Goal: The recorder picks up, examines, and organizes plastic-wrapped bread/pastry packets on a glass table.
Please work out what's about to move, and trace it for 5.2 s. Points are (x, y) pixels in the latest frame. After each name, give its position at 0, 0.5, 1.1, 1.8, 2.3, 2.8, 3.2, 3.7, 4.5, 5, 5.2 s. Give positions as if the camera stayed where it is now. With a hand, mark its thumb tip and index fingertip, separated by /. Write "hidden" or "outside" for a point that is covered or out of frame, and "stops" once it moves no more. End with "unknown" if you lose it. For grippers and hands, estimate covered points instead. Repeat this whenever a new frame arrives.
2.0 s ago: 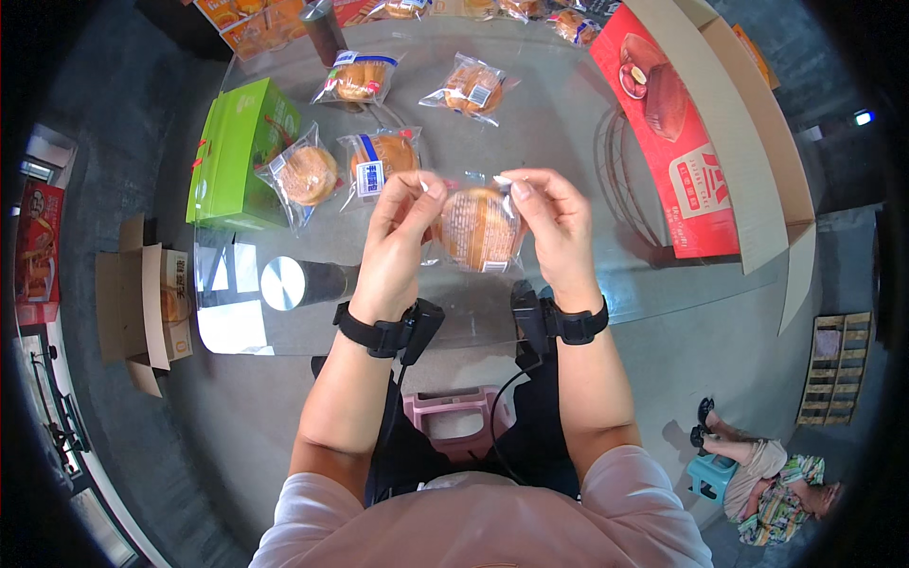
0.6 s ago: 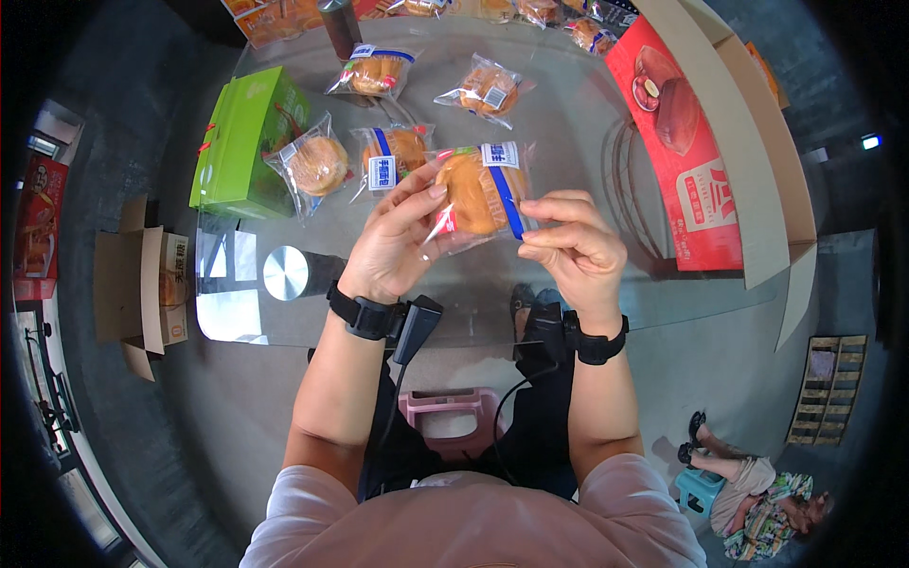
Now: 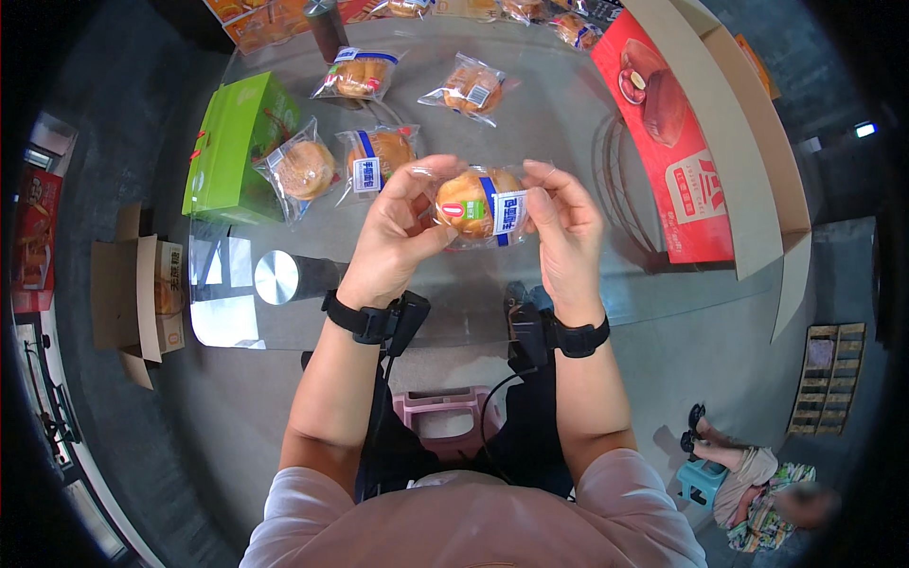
plastic-wrapped bread packet: (480, 206) (485, 215) (478, 208) (629, 188) (563, 286) (799, 136) hidden hidden hidden hidden hidden
plastic-wrapped bread packet: (379, 156) (379, 156) (379, 156) (386, 156) (383, 152) (415, 167) (411, 150) (471, 165) (414, 208) (447, 235) (454, 235)
left hand: (454, 234)/(451, 159) (446, 202)/(452, 188) (429, 189)/(433, 183) (404, 175)/(380, 132) (399, 174)/(381, 129) (367, 165)/(391, 126) (416, 211)/(371, 124) (435, 237)/(438, 169) (391, 182)/(385, 171) (415, 188)/(419, 194) (420, 179)/(431, 182)
right hand: (525, 197)/(528, 169) (536, 202)/(536, 198) (470, 245)/(489, 186) (628, 243)/(675, 167) (565, 339)/(606, 252) (795, 151)/(812, 147) (565, 213)/(588, 131) (465, 213)/(496, 135) (412, 251)/(435, 175) (463, 221)/(466, 185) (476, 209)/(471, 189)

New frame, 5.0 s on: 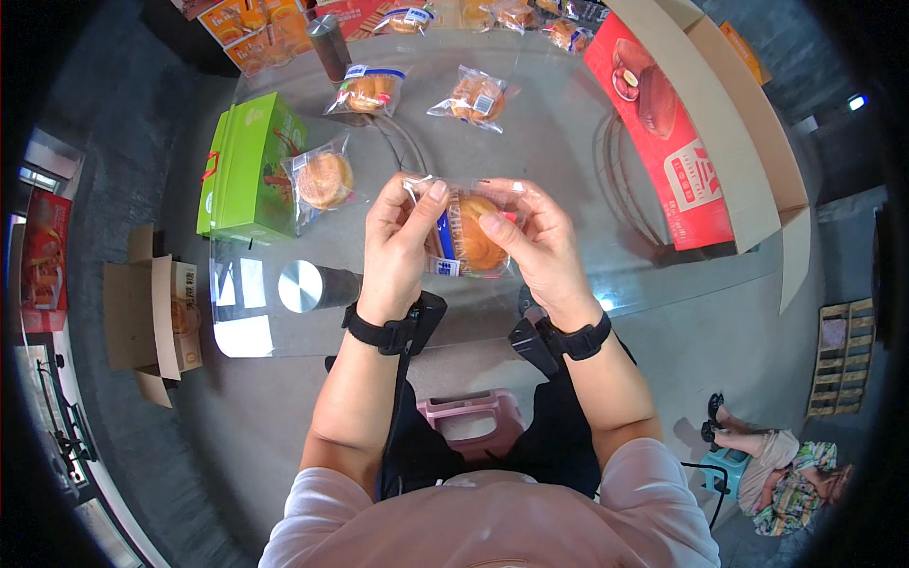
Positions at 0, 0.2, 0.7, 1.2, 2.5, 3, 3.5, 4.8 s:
plastic-wrapped bread packet: (470, 231) (476, 231) (490, 231) (487, 237) (485, 190) (491, 207) (482, 205) (497, 208)
left hand: (438, 190)/(441, 195) (441, 182)/(451, 184) (490, 211)/(475, 181) (459, 194)/(469, 189) (481, 229)/(466, 184) (480, 212)/(462, 168) (464, 195)/(453, 170) (475, 205)/(465, 182)
right hand: (484, 217)/(484, 186) (495, 206)/(488, 190) (512, 188)/(501, 185) (506, 191)/(500, 193) (518, 211)/(527, 145) (506, 219)/(512, 167) (520, 197)/(528, 146) (489, 230)/(507, 184)

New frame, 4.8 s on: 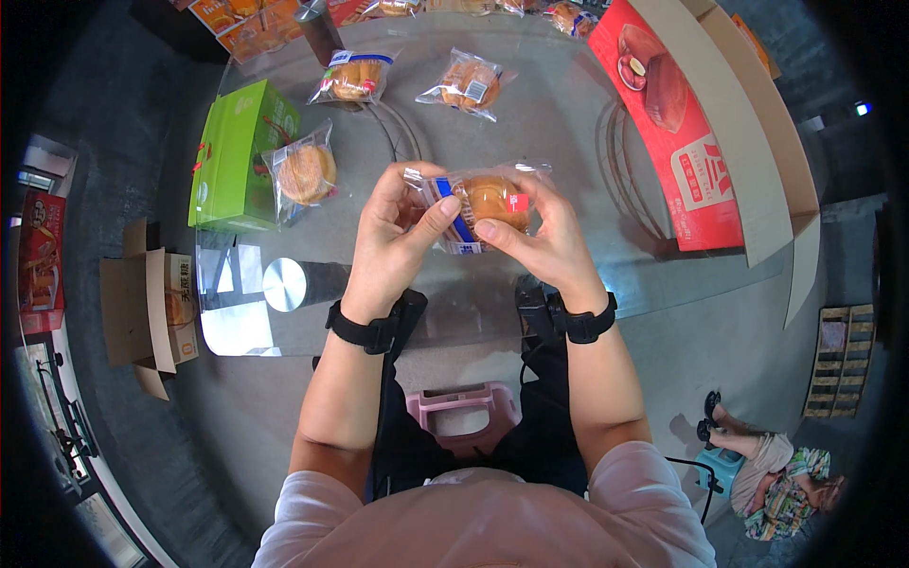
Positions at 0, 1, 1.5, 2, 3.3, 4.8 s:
plastic-wrapped bread packet: (481, 207) (466, 197) (472, 187) (468, 170) (461, 184) (465, 180)
left hand: (457, 204)/(448, 178) (403, 167)/(414, 180) (415, 180)/(441, 178) (407, 172)/(414, 172) (414, 181)/(423, 153) (445, 209)/(414, 144)
right hand: (474, 230)/(496, 178) (498, 249)/(517, 139) (486, 227)/(502, 144) (504, 198)/(509, 142) (491, 216)/(496, 163) (490, 224)/(508, 151)

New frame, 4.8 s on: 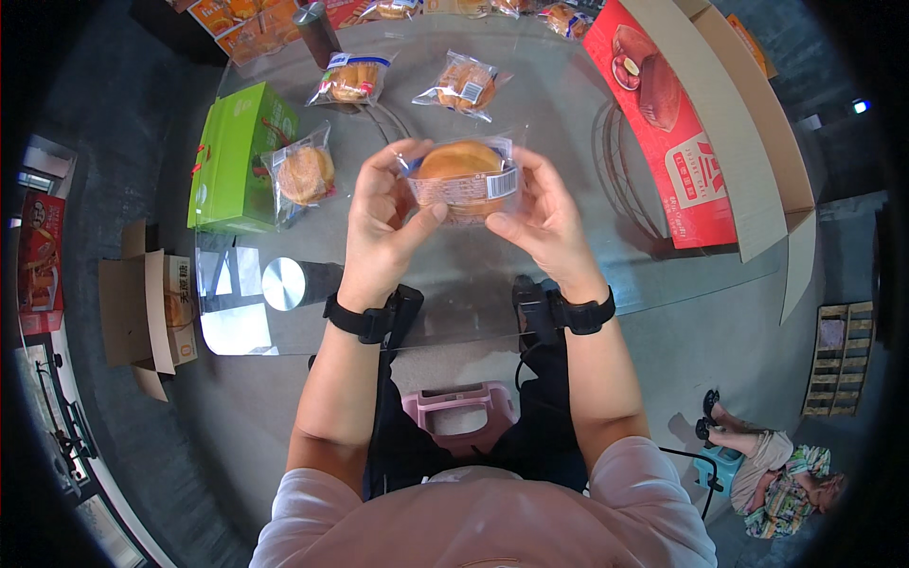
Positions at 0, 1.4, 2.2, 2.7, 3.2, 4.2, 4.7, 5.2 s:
plastic-wrapped bread packet: (463, 179) (813, 142) hidden hidden hidden hidden hidden hidden
plastic-wrapped bread packet: (304, 173) (423, 177) (483, 190) (469, 208) (466, 233) (464, 194) (472, 197) (468, 209)
left hand: (443, 207)/(413, 143) (369, 170)/(418, 148) (394, 169)/(431, 150) (461, 207)/(446, 167) (435, 188)/(439, 182) (428, 181)/(418, 146) (440, 193)/(436, 169) (430, 190)/(432, 188)
right hand: (488, 222)/(505, 151) (825, 197)/(816, 160) (500, 191)/(537, 131) (486, 201)/(488, 173) (495, 181)/(486, 183) (497, 214)/(474, 161) (475, 221)/(489, 175) (494, 196)/(492, 166)

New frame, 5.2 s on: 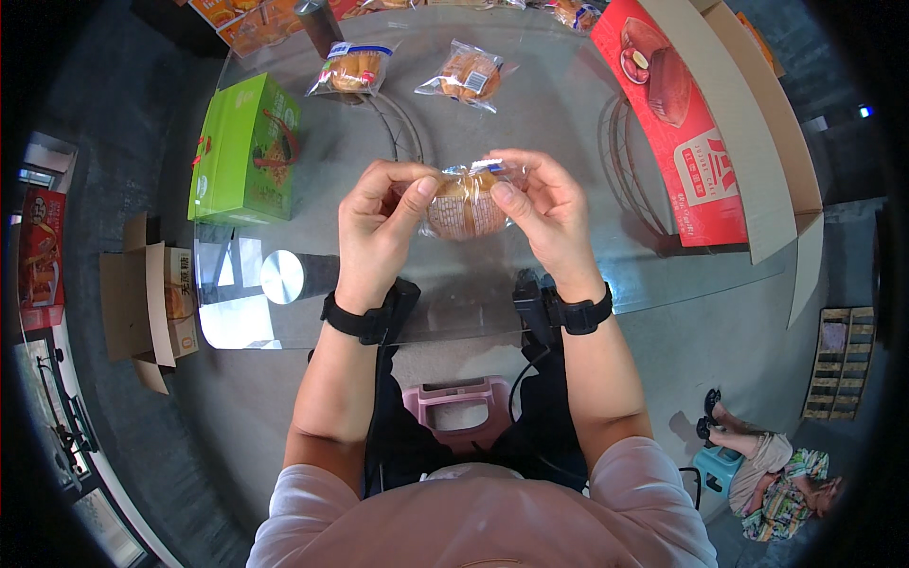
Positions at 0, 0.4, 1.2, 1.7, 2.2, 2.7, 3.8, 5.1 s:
plastic-wrapped bread packet: (469, 203) (469, 217) (474, 202) (455, 192) (464, 208) (463, 231) (436, 182) (776, 48)
left hand: (429, 183)/(432, 181) (428, 179)/(433, 175) (462, 237)/(456, 169) (456, 202)/(434, 160) (435, 184)/(441, 166) (424, 182)/(442, 183) (368, 155)/(396, 148) (807, 47)/(805, 72)
right hand: (496, 190)/(494, 158) (509, 175)/(504, 171) (521, 168)/(512, 173) (482, 197)/(482, 158) (490, 180)/(487, 156) (499, 172)/(496, 173) (495, 175)/(480, 178) (460, 242)/(451, 209)

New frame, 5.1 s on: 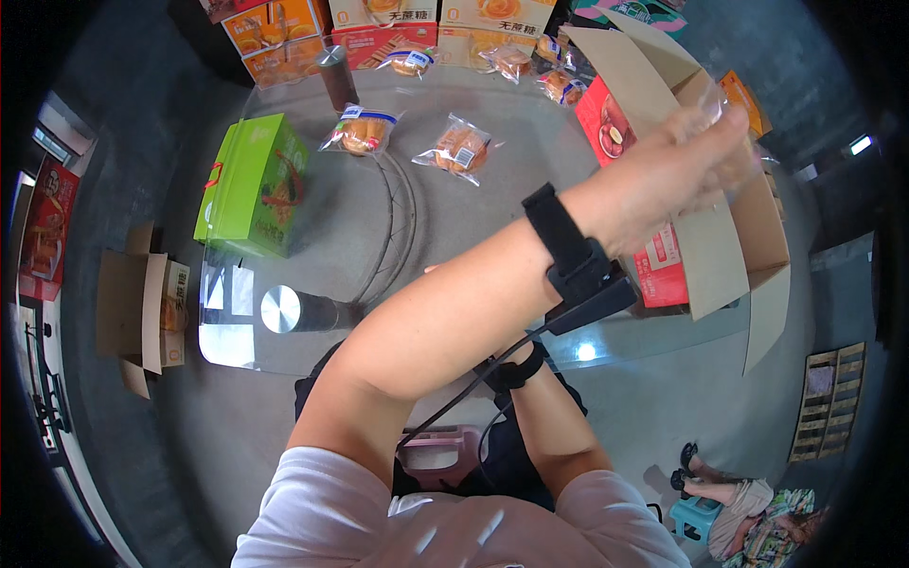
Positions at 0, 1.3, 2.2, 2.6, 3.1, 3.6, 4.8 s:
plastic-wrapped bread packet: (460, 148) (461, 228) (432, 272) (437, 275) (445, 277) (461, 267) (448, 254)
left hand: (741, 119)/(747, 139) (464, 261)/(443, 226) (409, 237)/(413, 234) (402, 235)/(410, 236) (408, 236)/(424, 236) (408, 260)/(433, 204) (439, 258)/(426, 214)
right hand: (440, 297)/(435, 267) (478, 236)/(488, 208) (450, 253)/(450, 226) (456, 245)/(457, 250) (481, 235)/(480, 251) (502, 223)/(497, 237) (462, 251)/(472, 218)

